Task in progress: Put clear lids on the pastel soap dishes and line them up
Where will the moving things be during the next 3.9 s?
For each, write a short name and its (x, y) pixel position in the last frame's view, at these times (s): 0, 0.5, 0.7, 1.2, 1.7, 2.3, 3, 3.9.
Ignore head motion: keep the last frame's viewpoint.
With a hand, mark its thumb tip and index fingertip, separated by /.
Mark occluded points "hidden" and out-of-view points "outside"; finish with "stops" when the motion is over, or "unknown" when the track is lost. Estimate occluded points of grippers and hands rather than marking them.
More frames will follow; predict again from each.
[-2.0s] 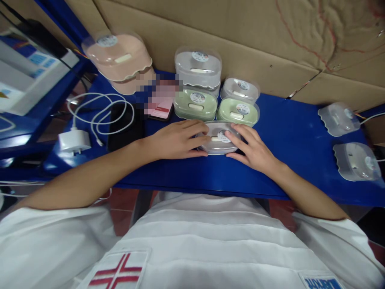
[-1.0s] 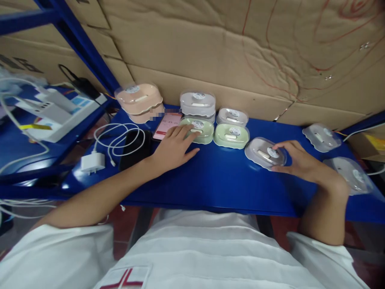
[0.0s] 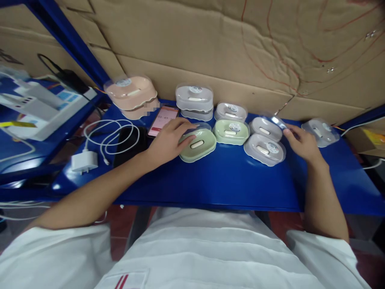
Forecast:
gray soap dish tray: (265, 150) (265, 150) (265, 150) (265, 150) (258, 150) (255, 150) (270, 137) (270, 137)
green soap dish tray: (197, 144) (202, 144) (206, 142) (209, 149) (209, 134) (198, 125) (216, 138) (202, 177)
gray soap dish tray: (266, 128) (260, 128) (262, 127) (258, 125) (271, 120) stops
gray soap dish tray: (321, 132) (321, 132) (321, 132) (321, 132) (321, 132) (321, 132) (317, 128) (302, 120)
clear lid with sticker: (267, 148) (267, 148) (267, 148) (267, 148) (262, 147) (267, 142) (278, 145) (278, 145)
clear lid with sticker: (276, 122) (288, 123) (288, 123) (288, 123) (288, 123) (288, 123) (288, 123) hidden
clear lid with sticker: (324, 129) (324, 129) (324, 129) (324, 129) (324, 129) (324, 129) hidden (293, 112)
left hand: (194, 137)/(196, 128) (203, 157)/(202, 150) (202, 152)/(203, 147) (203, 155)/(207, 150) (201, 151)/(206, 149) (195, 140)/(197, 133) (191, 147)/(207, 146) (234, 141)/(238, 125)
right hand: (284, 132)/(284, 126) (265, 141)/(261, 133) (263, 136)/(260, 132) (263, 125)/(261, 121) (258, 159)/(254, 142) (255, 159)/(248, 149) (306, 125)/(312, 118) (288, 121)/(297, 110)

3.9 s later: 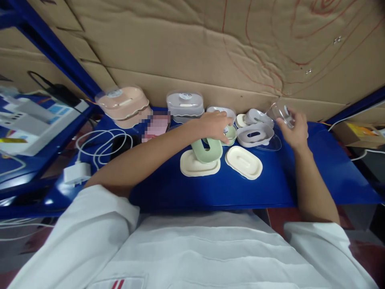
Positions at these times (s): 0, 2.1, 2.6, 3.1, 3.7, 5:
green soap dish tray: (227, 134) (233, 184) stops
gray soap dish tray: (185, 103) (192, 116) (200, 118) stops
gray soap dish tray: (185, 117) (185, 117) (185, 117) (185, 117) (196, 109) (205, 109)
gray soap dish tray: (221, 113) (222, 121) (223, 122) (230, 111) (231, 134) (231, 134)
gray soap dish tray: (288, 119) hidden (266, 121) stops
cream soap dish base: hidden hidden (199, 129) (211, 155) stops
clear lid with sticker: (227, 130) (217, 152) (217, 152) (217, 152) hidden hidden
clear lid with sticker: hidden hidden hidden (185, 106) hidden (206, 104)
left hand: (226, 143)/(229, 128) (195, 104)/(192, 102) (196, 120)/(204, 118) (182, 98)/(188, 97) (189, 110)/(198, 102) (207, 112)/(209, 92)
right hand: (275, 121)/(283, 110) (229, 107)/(226, 108) (222, 129)/(220, 125) (231, 107)/(228, 108) (211, 109)/(204, 107) (209, 106)/(209, 95)

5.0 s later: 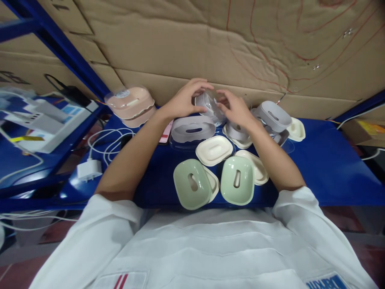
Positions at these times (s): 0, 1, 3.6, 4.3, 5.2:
peach soap dish tray: (129, 102) (129, 102) (214, 77) (206, 74) (192, 119)
gray soap dish tray: (210, 106) (201, 110) (219, 119) stops
cream soap dish base: hidden hidden (234, 60) (218, 63) (220, 89)
clear lid with sticker: (124, 96) (124, 96) (196, 83) (204, 111) hidden
clear lid with sticker: hidden hidden (128, 108) (128, 108) (138, 88)
clear lid with sticker: (211, 101) (234, 108) hidden hidden hidden
left hand: (212, 110)/(213, 89) (198, 108)/(202, 94) (213, 96)/(204, 59) (218, 77)/(219, 66) (169, 103)/(163, 92)
right hand: (213, 104)/(213, 92) (214, 121)/(206, 118) (227, 86)/(224, 79) (216, 98)/(214, 74) unknown

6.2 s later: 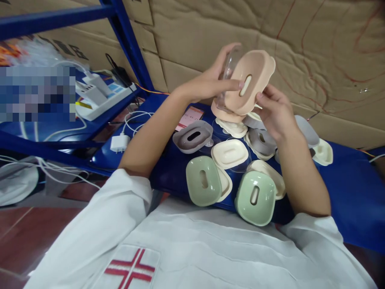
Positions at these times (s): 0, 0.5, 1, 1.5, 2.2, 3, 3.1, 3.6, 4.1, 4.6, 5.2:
green soap dish tray: (203, 181) (203, 181) (203, 181) (203, 181) (203, 181) (203, 181) (203, 181) (203, 181) (213, 190) (215, 194) (217, 195)
green soap dish tray: (255, 197) (255, 197) (255, 197) (255, 197) (255, 197) (255, 197) (255, 197) (255, 197) (255, 197) (260, 192) (291, 148)
peach soap dish tray: (248, 82) (255, 84) (270, 93) (257, 92) (254, 92) (263, 92) (268, 94) (290, 113) (266, 127) stops
cream soap dish base: (226, 183) (226, 183) (226, 183) (226, 183) (226, 183) (226, 183) (226, 183) (226, 183) (229, 186) (233, 191) (232, 193)
cream soap dish base: (271, 66) (278, 66) (283, 67) (267, 64) (261, 69) (247, 90) (246, 93) (261, 112) stops
clear lid with sticker: (217, 75) (239, 85) (239, 94) hidden hidden (230, 106) stops
right hand: (254, 95)/(253, 84) (243, 97)/(252, 76) (276, 83)/(289, 57) (260, 91)/(282, 53) (257, 90)/(268, 60) (264, 93)/(279, 64) (268, 94)/(284, 66) (288, 111)/(305, 83) (268, 159)/(263, 140) (260, 212)/(252, 190) (279, 166)/(287, 150)

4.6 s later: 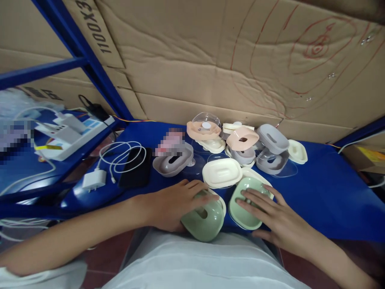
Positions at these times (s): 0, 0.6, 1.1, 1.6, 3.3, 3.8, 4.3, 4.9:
green soap dish tray: (203, 216) (205, 217) (208, 123) (215, 108) (211, 114) stops
green soap dish tray: (248, 203) (264, 155) (243, 117) (247, 119) stops
cream soap dish base: (221, 208) (221, 210) (225, 125) (212, 123) (207, 126) stops
cream soap dish base: (222, 173) (222, 173) (222, 173) (222, 173) (222, 173) (222, 173) (222, 173) (221, 185)
left hand: (186, 229)/(219, 199) (187, 229)/(220, 198) (204, 145)/(211, 106) (221, 111)/(214, 104) unknown
right hand: (252, 225)/(239, 203) (257, 174)/(258, 159) (251, 138)/(251, 118) (258, 159)/(256, 144) unknown

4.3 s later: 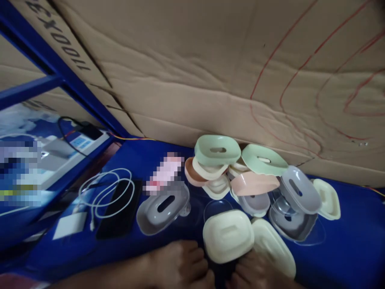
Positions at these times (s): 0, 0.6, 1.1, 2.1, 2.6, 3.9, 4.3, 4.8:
peach soap dish tray: (254, 184) (254, 184) (254, 184) (254, 183) (255, 196) outside outside outside
cream soap dish base: (274, 247) (274, 247) (273, 251) outside stops
cream soap dish base: (228, 236) (220, 244) (215, 257) (222, 280) (222, 273) hidden hidden hidden
clear lid with sticker: (217, 210) (217, 210) (217, 210) (217, 210) (217, 210) (217, 210) (238, 227) (221, 267)
left hand: (212, 280)/(202, 277) (206, 284)/(211, 259) outside/(195, 287) outside outside outside outside/(196, 285) outside/(202, 285)
right hand: (228, 274)/(240, 285) (221, 285)/(212, 264) outside/(250, 270) (239, 203)/(246, 187) (260, 219)/(252, 203) outside (261, 280)/(251, 263) (244, 288)/(238, 259)

